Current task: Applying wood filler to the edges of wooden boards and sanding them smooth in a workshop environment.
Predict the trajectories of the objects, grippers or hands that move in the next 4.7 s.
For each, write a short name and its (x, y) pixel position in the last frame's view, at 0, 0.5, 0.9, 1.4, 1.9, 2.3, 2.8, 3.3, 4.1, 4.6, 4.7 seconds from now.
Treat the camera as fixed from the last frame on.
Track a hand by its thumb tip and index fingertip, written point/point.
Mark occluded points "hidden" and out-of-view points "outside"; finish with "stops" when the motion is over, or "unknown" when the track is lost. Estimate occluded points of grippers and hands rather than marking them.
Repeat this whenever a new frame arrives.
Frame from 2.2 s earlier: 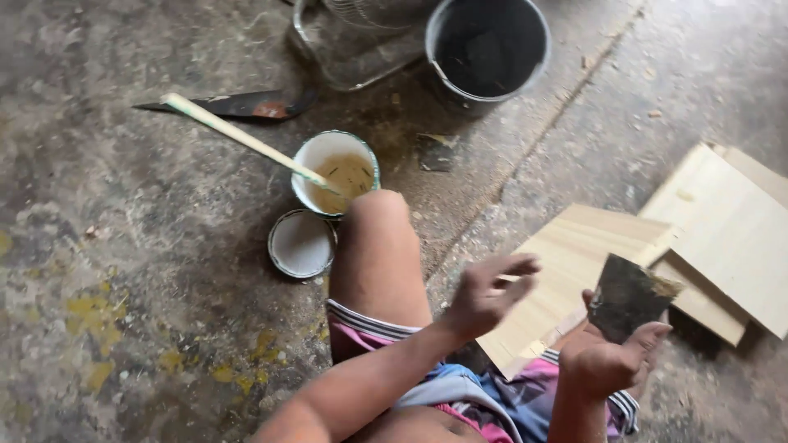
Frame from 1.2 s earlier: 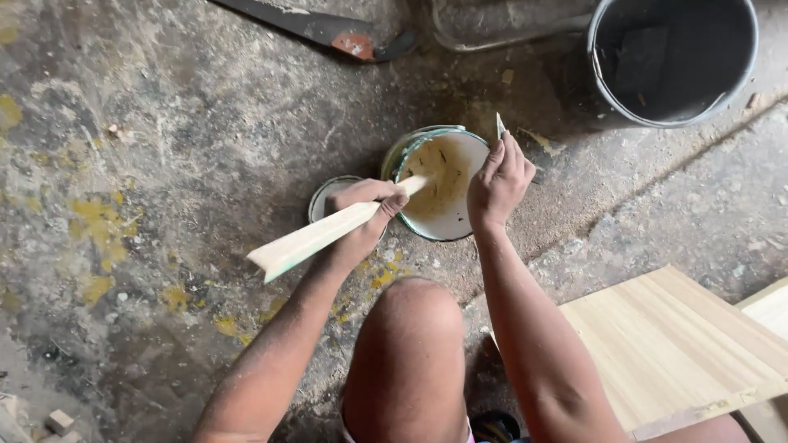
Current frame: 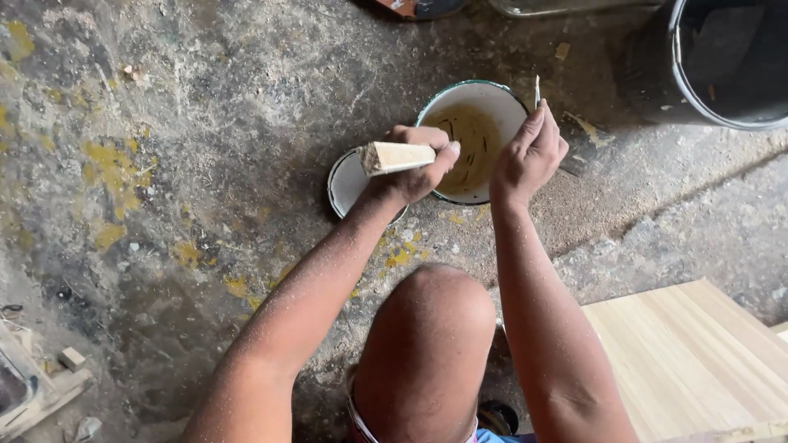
long wooden stirring stick with green marks: (412, 156) (406, 136) (425, 66) (375, 143) (372, 196) (440, 116) (390, 142) (379, 160) (249, 326) (303, 403) (305, 426)
flat metal putty scraper: (538, 96) (536, 99) (534, 97) (529, 99) (527, 97) (526, 100) (525, 96) (524, 107) (546, 202) (514, 209) (513, 207)
green and yellow can of wood filler: (470, 143) (471, 145) (468, 145) (459, 147) (457, 147) (466, 147) (459, 146) (454, 149) (463, 143) stops
left hand: (454, 146)/(442, 169) (449, 128)/(427, 153) (448, 94)/(439, 123) (410, 121)/(424, 155) (411, 151)/(426, 174) (471, 107)/(454, 130) (430, 125)/(425, 161) (410, 128)/(429, 162) (285, 274)/(266, 260) (307, 375)/(279, 391) (324, 385)/(306, 401)
right hand: (537, 117)/(539, 100) (534, 120)/(539, 100) (534, 121)/(537, 100) (530, 122)/(531, 101) (529, 121)/(529, 102) (527, 122)/(528, 103) (528, 124)/(529, 102) (527, 122)/(529, 103) (586, 180)/(556, 183) (549, 183)/(515, 188) (545, 184)/(514, 183)

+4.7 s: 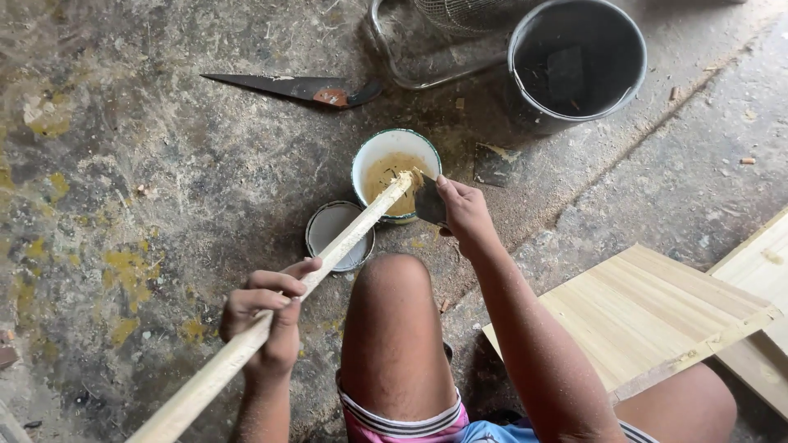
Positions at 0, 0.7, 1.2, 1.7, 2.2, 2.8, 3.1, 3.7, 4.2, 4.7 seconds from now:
long wooden stirring stick with green marks: (281, 303) (328, 313) (236, 286) (292, 310) (248, 266) (291, 294) (307, 300) (296, 214) (472, 200) (472, 200)
flat metal putty scraper: (431, 202) (424, 202) (432, 207) (422, 207) (435, 206) (427, 200) (428, 202) (451, 220) (763, 390) outside
light wooden board: (633, 325) (633, 325) (633, 325) (633, 325) (633, 325) (633, 325) (633, 325) (633, 325) (598, 322) (589, 331)
left hand: (297, 299)/(284, 304) (368, 296)/(364, 307) (252, 246)/(268, 262) (328, 283)/(330, 284) (284, 245)/(270, 236) (303, 275)/(294, 273) (322, 281)/(325, 283) (319, 191)/(318, 196) (513, 408)/(533, 344) (538, 420)/(572, 375)
right hand: (442, 178)/(428, 187) (433, 181)/(421, 190) (442, 185)/(436, 189) (433, 181)/(420, 190) (452, 183)/(434, 188) (445, 178)/(427, 185) (442, 179)/(427, 186) (478, 197)/(458, 195) outside/(756, 386) outside

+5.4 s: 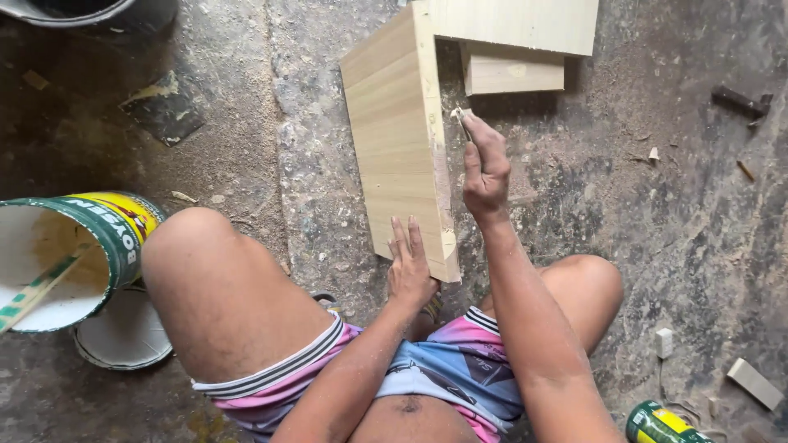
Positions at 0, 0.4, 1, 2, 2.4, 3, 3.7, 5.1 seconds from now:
flat metal putty scraper: (465, 127) (446, 104) (481, 133) (470, 101) (470, 132) (479, 205) (451, 194) (471, 202)
left hand: (418, 274)/(411, 215) (431, 271)/(415, 216) (433, 269)/(415, 217) (437, 267)/(418, 218) (443, 265)/(417, 217) (443, 265)/(420, 217) (439, 265)/(415, 217) (445, 259)/(419, 216)
right hand: (470, 143)/(461, 116) (436, 133)/(431, 107) (450, 148)/(446, 132) (427, 120)/(448, 120) (445, 150)/(447, 152) (457, 221)/(455, 218) (451, 220)/(440, 199) (453, 224)/(441, 214)

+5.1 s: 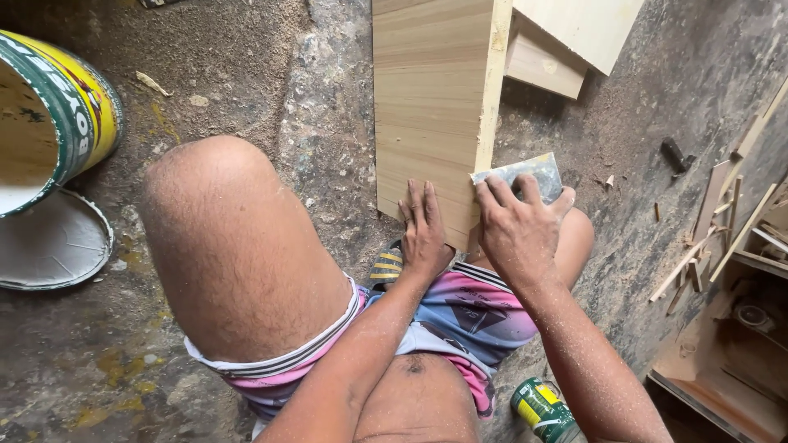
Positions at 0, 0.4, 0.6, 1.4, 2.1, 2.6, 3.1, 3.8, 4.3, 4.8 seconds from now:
flat metal putty scraper: (518, 181) (517, 198) (517, 209) (512, 214) (515, 208) (508, 227) (505, 241) (512, 263) (503, 237) (502, 243)
light wooden board: (437, 108) (435, 110) (435, 112) (432, 111) (435, 111) (428, 112) (430, 115) (423, 119) stops
right hand: (493, 199)/(481, 187) (487, 214)/(479, 198) (490, 225)/(480, 207) (480, 228)/(478, 209) (485, 222)/(477, 207) (483, 246)/(473, 228) (480, 263)/(472, 240) (485, 275)/(475, 257) (480, 253)/(468, 234) (479, 264)/(471, 247)

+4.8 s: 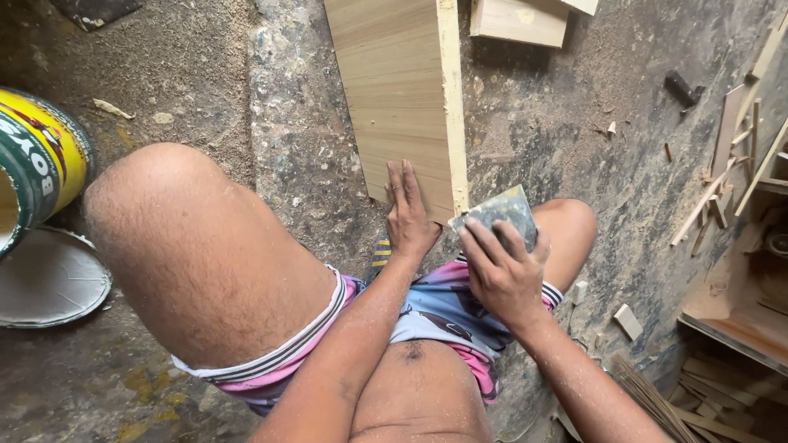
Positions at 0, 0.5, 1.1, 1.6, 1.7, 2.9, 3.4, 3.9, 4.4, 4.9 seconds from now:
flat metal putty scraper: (496, 220) (488, 232) (491, 213) (490, 242) (492, 243) (492, 240) (506, 239) (485, 223) (575, 198) (614, 176)
light wooden board: (400, 96) (394, 98) (398, 95) (397, 93) (394, 91) (399, 81) (391, 78) (399, 75) (367, 71) (415, 104)
left hand: (431, 212)/(406, 163) (428, 213)/(401, 161) (429, 210)/(401, 159) (430, 213)/(398, 164) (429, 214)/(398, 165) (429, 209)/(401, 158) (423, 208)/(395, 157) (426, 208)/(394, 159) (418, 207)/(384, 166) (363, 34)/(353, 41)
right hand: (473, 246)/(462, 229) (462, 248)/(454, 233) (464, 226)/(457, 212) (467, 262)/(457, 244) (469, 267)/(459, 251) (470, 261)/(460, 236) (475, 255)/(467, 234) (459, 241)/(451, 225) (564, 219)/(558, 196) (614, 186)/(608, 168)

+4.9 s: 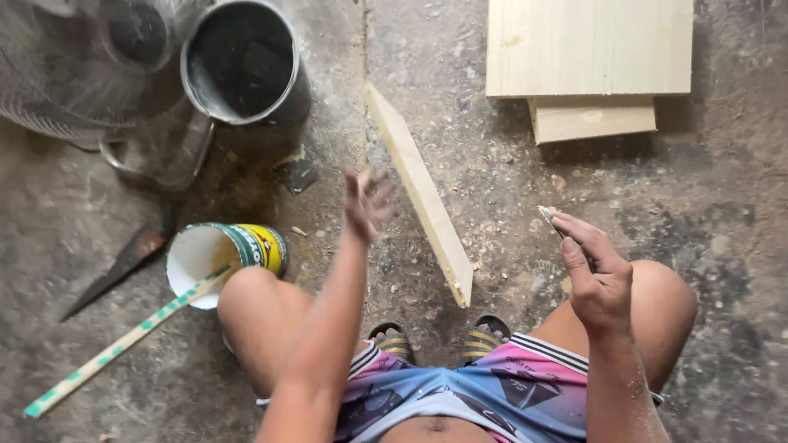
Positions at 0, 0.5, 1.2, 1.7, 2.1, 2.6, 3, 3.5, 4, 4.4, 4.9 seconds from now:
flat metal putty scraper: (561, 230) (654, 240) (497, 248) (431, 207) (415, 207) (408, 216) (423, 209) (423, 213) (430, 209) (447, 216) (548, 218)
light wooden board: (421, 197) (399, 180) (379, 217) (362, 223) (381, 219) (380, 224) (380, 223) (383, 225) (381, 228) (384, 233) (455, 238)
left hand: (349, 171)/(379, 168) (369, 185)/(354, 165) (348, 294)/(337, 288) (265, 198)/(288, 201) (347, 197)/(329, 165) (353, 200)/(330, 167) (352, 200)/(327, 168) (369, 212)/(338, 173) (358, 206)/(334, 173) (352, 202)/(340, 178) (437, 225)/(425, 189)
right hand: (564, 241)/(552, 224) (668, 261)/(654, 233) (520, 240)/(506, 230) (437, 212)/(429, 204) (412, 218)/(414, 202) (405, 224)/(403, 216) (431, 211)/(424, 207) (423, 221)/(413, 210) (430, 218)/(422, 208) (445, 223)/(433, 210) (565, 222)/(561, 201)

